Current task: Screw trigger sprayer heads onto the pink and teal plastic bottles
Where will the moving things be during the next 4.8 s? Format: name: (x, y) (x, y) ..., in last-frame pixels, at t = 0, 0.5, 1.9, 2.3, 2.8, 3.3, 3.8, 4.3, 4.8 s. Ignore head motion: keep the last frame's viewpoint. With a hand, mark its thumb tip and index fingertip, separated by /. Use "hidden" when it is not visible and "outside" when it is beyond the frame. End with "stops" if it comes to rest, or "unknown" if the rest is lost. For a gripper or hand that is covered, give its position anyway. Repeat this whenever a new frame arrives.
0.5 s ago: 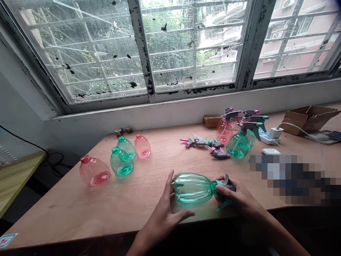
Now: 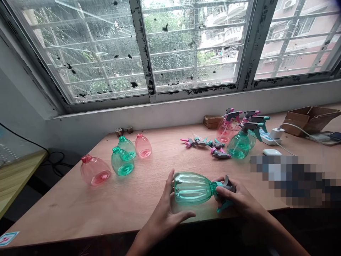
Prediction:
gray and teal trigger sprayer head: (225, 188) (227, 187) (226, 188) (225, 188) (226, 189) (227, 188) (227, 188) (226, 188) (232, 191)
left hand: (192, 210)/(174, 171) (190, 209)/(174, 172) (192, 206)/(176, 170) (188, 202)/(175, 170) (190, 204)/(176, 171) (188, 200)/(176, 171) (184, 196)/(177, 173) (190, 207)/(176, 173) (192, 218)/(178, 180)

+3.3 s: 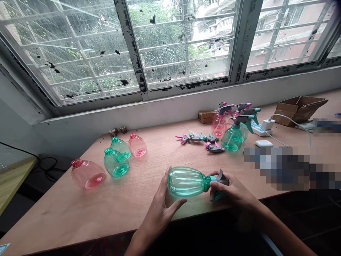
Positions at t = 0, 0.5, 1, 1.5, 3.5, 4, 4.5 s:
teal plastic bottle: (188, 182) (188, 182) (188, 185) (190, 188) (235, 158) (236, 155) (237, 155)
gray and teal trigger sprayer head: (220, 181) (220, 181) (219, 182) (224, 185) (261, 143) (257, 135) (253, 135)
left hand: (183, 196)/(170, 168) (179, 193)/(171, 170) (184, 203)/(170, 171) (186, 214)/(170, 178) unknown
right hand: (209, 182)/(208, 180) (211, 182)/(209, 179) (209, 184)/(209, 181) (212, 187)/(211, 184) (249, 142)/(257, 130) (244, 135)/(258, 123) (236, 170)/(238, 157)

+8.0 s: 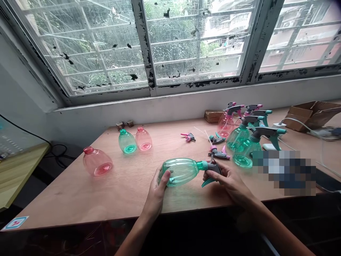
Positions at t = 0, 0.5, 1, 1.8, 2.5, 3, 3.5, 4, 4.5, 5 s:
teal plastic bottle: (181, 172) (185, 174) (184, 179) (181, 177) (185, 179) stops
gray and teal trigger sprayer head: (211, 169) (216, 176) (216, 180) (215, 178) (218, 181) (219, 179) stops
left hand: (168, 170)/(172, 163) (184, 183)/(175, 162) (187, 192)/(171, 162) (179, 180)/(173, 167) (189, 192)/(171, 162) (187, 191)/(170, 162) (186, 190)/(170, 162) (186, 190)/(170, 162) (186, 190)/(169, 162) (188, 192)/(171, 162)
right hand: (208, 170)/(206, 165) (208, 176)/(208, 169) (205, 183)/(205, 175) (205, 185)/(203, 175) (209, 182)/(206, 178) (207, 181)/(205, 177) (208, 180)/(207, 178) (208, 179)/(206, 174) stops

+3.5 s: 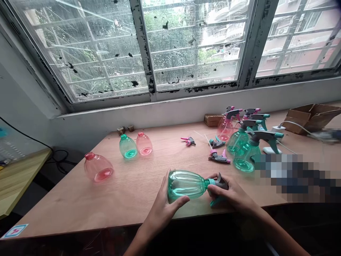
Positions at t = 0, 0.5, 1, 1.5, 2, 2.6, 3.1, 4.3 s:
left hand: (186, 196)/(170, 167) (187, 195)/(171, 167) (187, 195)/(170, 167) (189, 198)/(171, 167) (188, 198)/(172, 167) (183, 189)/(172, 168) (190, 200)/(172, 168) (190, 200)/(167, 165)

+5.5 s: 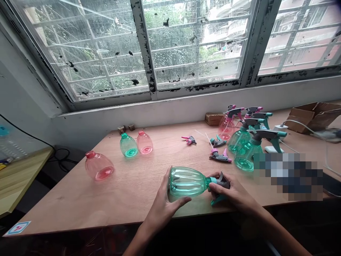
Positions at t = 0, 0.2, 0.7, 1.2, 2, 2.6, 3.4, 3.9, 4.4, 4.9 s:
left hand: (188, 195)/(173, 166) (189, 197)/(170, 166) (188, 197)/(170, 166) (187, 196)/(171, 166) (185, 192)/(172, 165) (183, 190)/(172, 165) (185, 192)/(174, 166) (186, 194)/(172, 166) stops

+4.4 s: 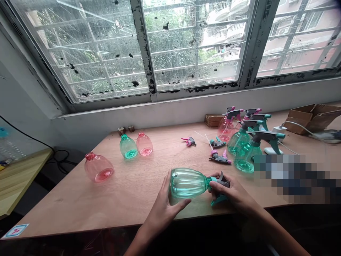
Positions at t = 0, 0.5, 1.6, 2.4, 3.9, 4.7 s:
left hand: (188, 198)/(173, 167) (187, 197)/(172, 167) (189, 196)/(179, 172) (188, 199)/(171, 168) stops

